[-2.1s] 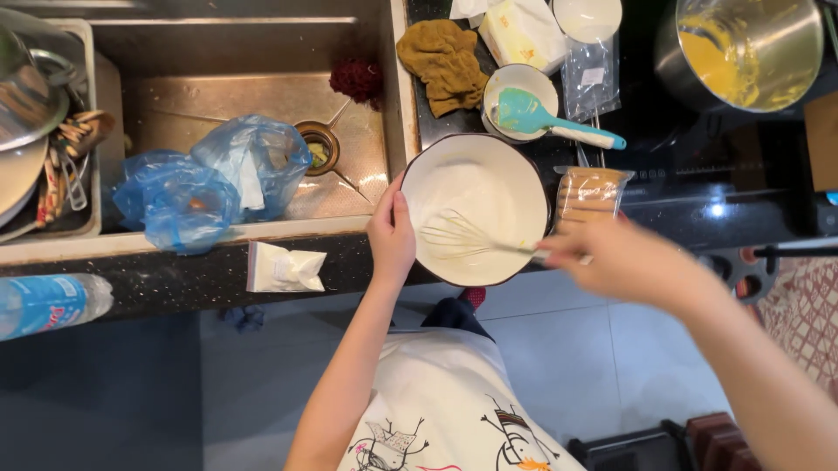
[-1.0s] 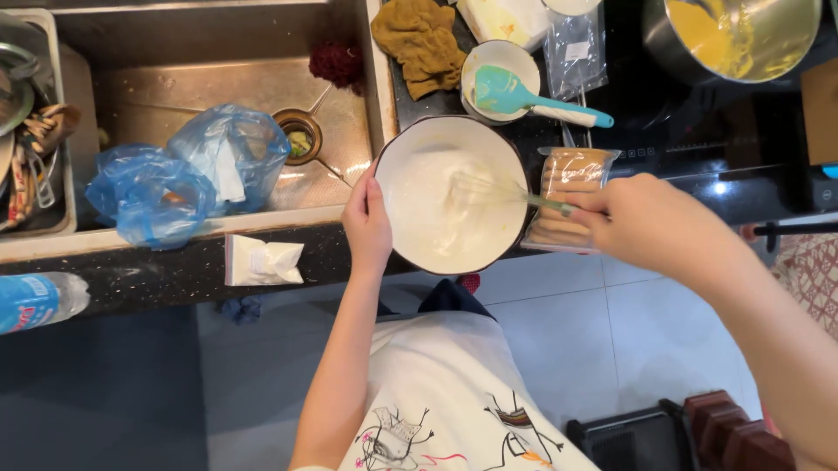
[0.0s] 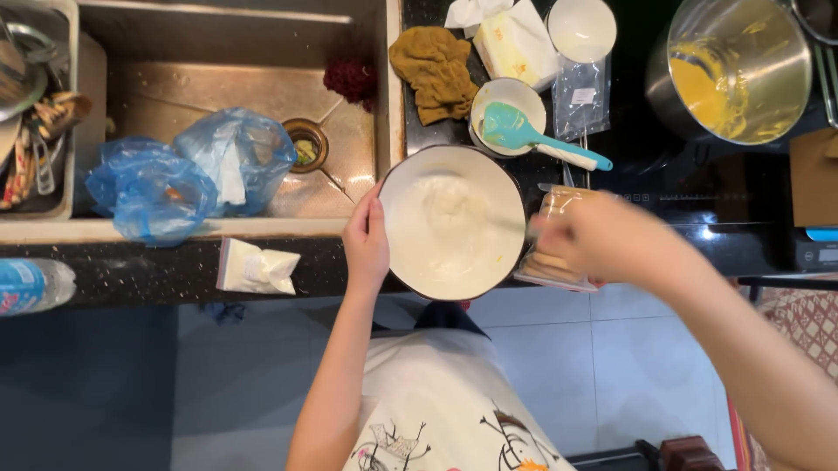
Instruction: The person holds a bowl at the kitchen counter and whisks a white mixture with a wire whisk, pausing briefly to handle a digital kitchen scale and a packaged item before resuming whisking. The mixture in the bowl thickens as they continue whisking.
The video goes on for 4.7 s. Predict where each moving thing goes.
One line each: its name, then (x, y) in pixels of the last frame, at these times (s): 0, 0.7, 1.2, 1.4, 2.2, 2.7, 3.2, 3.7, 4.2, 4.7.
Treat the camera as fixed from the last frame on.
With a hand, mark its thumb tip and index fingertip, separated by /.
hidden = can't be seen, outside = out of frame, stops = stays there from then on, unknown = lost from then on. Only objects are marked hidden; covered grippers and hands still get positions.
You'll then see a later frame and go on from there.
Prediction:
metal wire whisk: (508, 222) (481, 240) (485, 245) (481, 250) (529, 241) (501, 242) (495, 230) (484, 234) (518, 217) (513, 250)
right hand: (538, 242)/(549, 247) (502, 252)/(504, 247) (521, 265)/(536, 273) (530, 267)/(528, 264) (559, 250)/(559, 253) (546, 261)/(543, 255) (523, 241)/(520, 231) (522, 259)/(521, 261) (554, 228)/(546, 224) (563, 264)/(563, 262)

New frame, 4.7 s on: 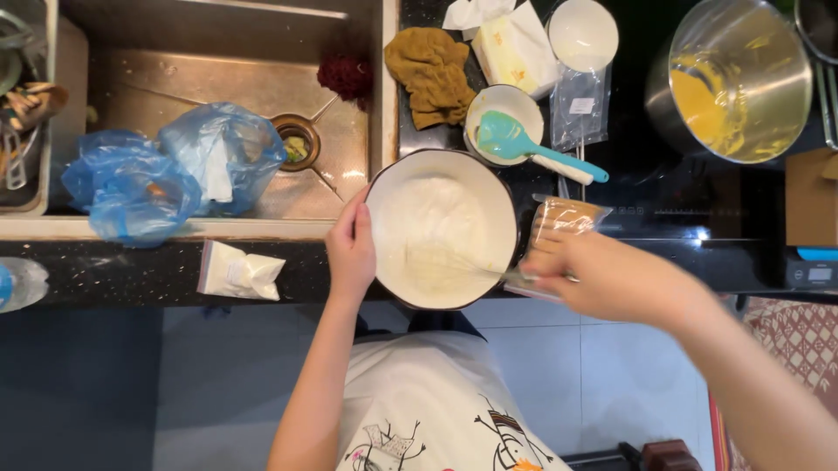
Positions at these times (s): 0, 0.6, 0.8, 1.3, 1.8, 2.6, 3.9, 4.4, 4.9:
white bowl with dark rim: (440, 229) (429, 219) (429, 221) (422, 222) (435, 232) (443, 230) (414, 227) (425, 226) (436, 227)
metal wire whisk: (487, 271) (480, 274) (472, 277) (464, 231) (471, 265) (487, 279) (477, 233) (447, 255) (473, 260)
left hand: (363, 206)/(367, 190) (355, 197)/(364, 178) (355, 196)/(363, 177) (349, 201)/(357, 184) (358, 207)/(364, 189) (363, 209)/(368, 192) (337, 208)/(345, 188) (346, 204)/(353, 186) (365, 188)/(377, 177)
right hand: (537, 288)/(538, 286) (525, 293)/(542, 296) (518, 294)/(522, 284) (502, 268)/(503, 264) (514, 277)/(513, 268) (538, 295)/(546, 296) (513, 257)/(510, 252) (476, 274)/(504, 291) (520, 270)/(515, 257)

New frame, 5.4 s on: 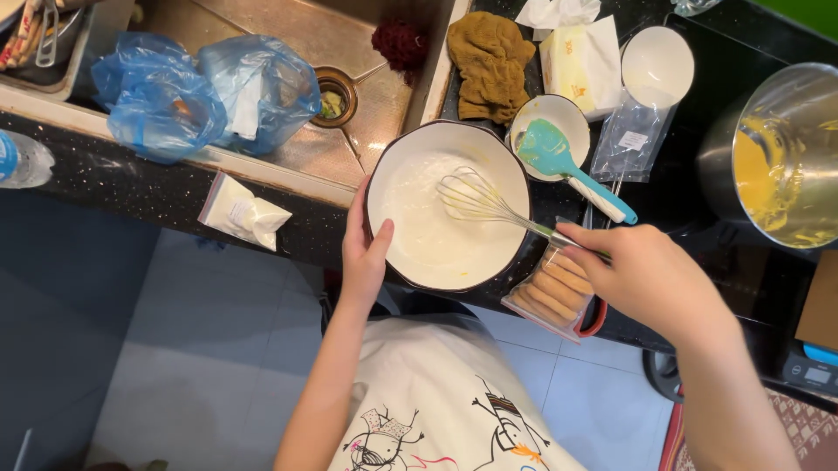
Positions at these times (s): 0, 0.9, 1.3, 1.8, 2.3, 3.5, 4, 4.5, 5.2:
white bowl with dark rim: (448, 207) (428, 208) (437, 212) (439, 212) (438, 211) (431, 200) (427, 208) (428, 207) (436, 216)
metal wire whisk: (519, 220) (470, 239) (454, 244) (477, 213) (482, 217) (498, 207) (462, 263) (468, 233) (491, 215)
left hand: (393, 220)/(370, 178) (375, 165)/(392, 132) (360, 160)/(384, 145) (363, 165)/(386, 150) (362, 163)/(383, 149) (359, 151)/(381, 136) (360, 157)/(378, 139) (354, 157)/(374, 142) (362, 166)/(381, 152)
right hand: (560, 253)/(563, 230) (505, 265)/(510, 251) (514, 274)/(511, 274) (514, 225)/(502, 221) (536, 254)/(514, 239) (530, 234)/(545, 240) (481, 284)/(497, 285) (500, 251)/(498, 245) (539, 252)/(540, 254)

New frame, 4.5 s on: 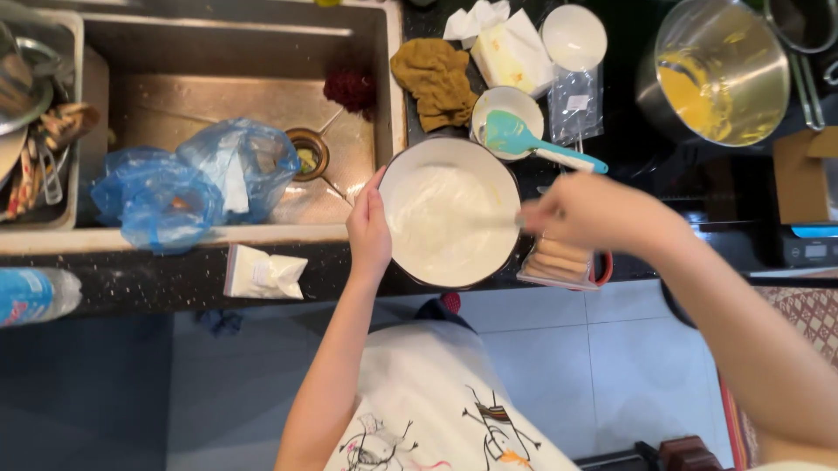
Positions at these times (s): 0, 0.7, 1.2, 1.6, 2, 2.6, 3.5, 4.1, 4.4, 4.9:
white bowl with dark rim: (449, 212) (458, 218) (461, 214) (461, 207) (459, 213) (462, 208) (475, 214) (471, 211) (465, 208) (454, 201)
metal wire whisk: (498, 221) (510, 199) (521, 231) (529, 229) (522, 238) (509, 225) (518, 191) (522, 188) (511, 241) (516, 193)
left hand: (370, 192)/(381, 173) (380, 197)/(389, 179) (383, 193)/(392, 177) (386, 188)/(396, 169) (384, 190)/(394, 169) (384, 193)/(394, 172) (398, 186)/(409, 171) (394, 184)/(404, 167) (389, 179)/(400, 161) (381, 184)/(390, 163)
right hand: (533, 226)/(527, 222) (566, 215)/(566, 217) (566, 226)/(560, 220) (572, 230)/(588, 226) (568, 246)/(576, 240) (545, 226)/(546, 226) (567, 199)/(562, 194) (574, 200)/(577, 196) (553, 250)/(561, 243) (570, 214)/(580, 213)

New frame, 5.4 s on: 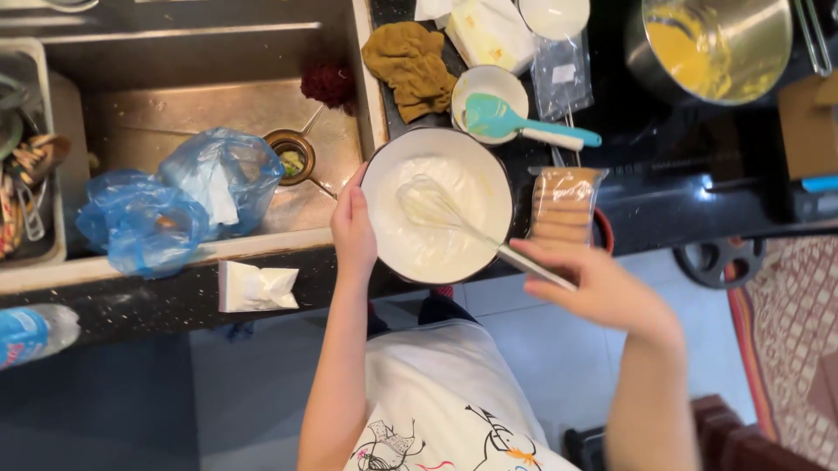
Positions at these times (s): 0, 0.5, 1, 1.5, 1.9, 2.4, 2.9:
metal wire whisk: (482, 237) (489, 220) (532, 218) (498, 235) (516, 231) (489, 187) (484, 208)
right hand: (528, 292)/(514, 246) (517, 232)/(511, 218) (545, 224)/(538, 217) (526, 237)/(519, 226) (587, 230)/(584, 218) (531, 211)/(520, 199) (527, 207)/(516, 196)

